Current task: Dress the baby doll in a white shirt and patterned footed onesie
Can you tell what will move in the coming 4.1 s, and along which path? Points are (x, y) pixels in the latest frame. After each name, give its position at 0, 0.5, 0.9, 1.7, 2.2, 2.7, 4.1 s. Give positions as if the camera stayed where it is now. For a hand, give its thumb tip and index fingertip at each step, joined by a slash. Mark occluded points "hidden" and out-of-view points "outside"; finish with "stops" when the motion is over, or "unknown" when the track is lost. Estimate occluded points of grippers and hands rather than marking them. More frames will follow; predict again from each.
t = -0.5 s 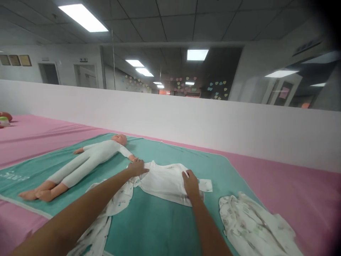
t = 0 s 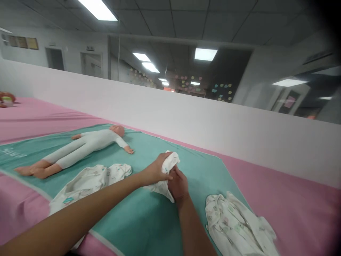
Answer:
plain white baby shirt: (165, 174) (123, 192) (66, 217) outside outside outside outside
white baby garment with teal print: (88, 183) (92, 203) (96, 218) outside outside outside outside

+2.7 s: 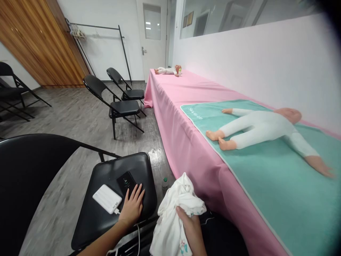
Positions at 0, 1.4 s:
white baby garment with teal print: (172, 236) (164, 237)
left hand: (142, 202)/(146, 191) (121, 188)/(134, 180)
right hand: (180, 205)/(184, 199) (173, 206)/(173, 199)

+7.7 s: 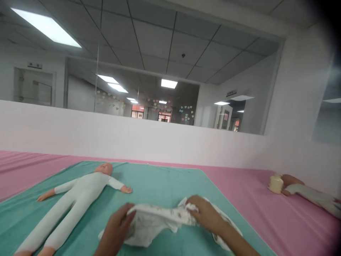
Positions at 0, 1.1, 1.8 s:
patterned long-sleeved baby shirt: (155, 220) (158, 242) (160, 208)
left hand: (135, 210)/(137, 213) (130, 188)/(118, 199) (152, 233)/(156, 217)
right hand: (189, 210)/(186, 207) (195, 190)/(195, 199) (212, 214)/(212, 212)

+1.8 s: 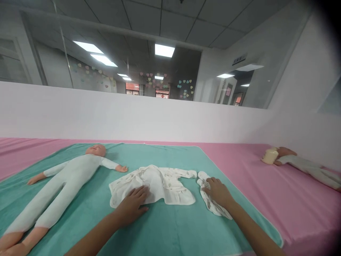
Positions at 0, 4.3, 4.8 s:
baby doll with white cloth body: (72, 176) (156, 183) (161, 185)
patterned long-sleeved baby shirt: (155, 185) (136, 196) (136, 196)
left hand: (146, 207)/(151, 193) (152, 170)/(152, 172) (168, 172)/(171, 165)
right hand: (206, 187)/(207, 185) (166, 169)/(161, 171) unknown

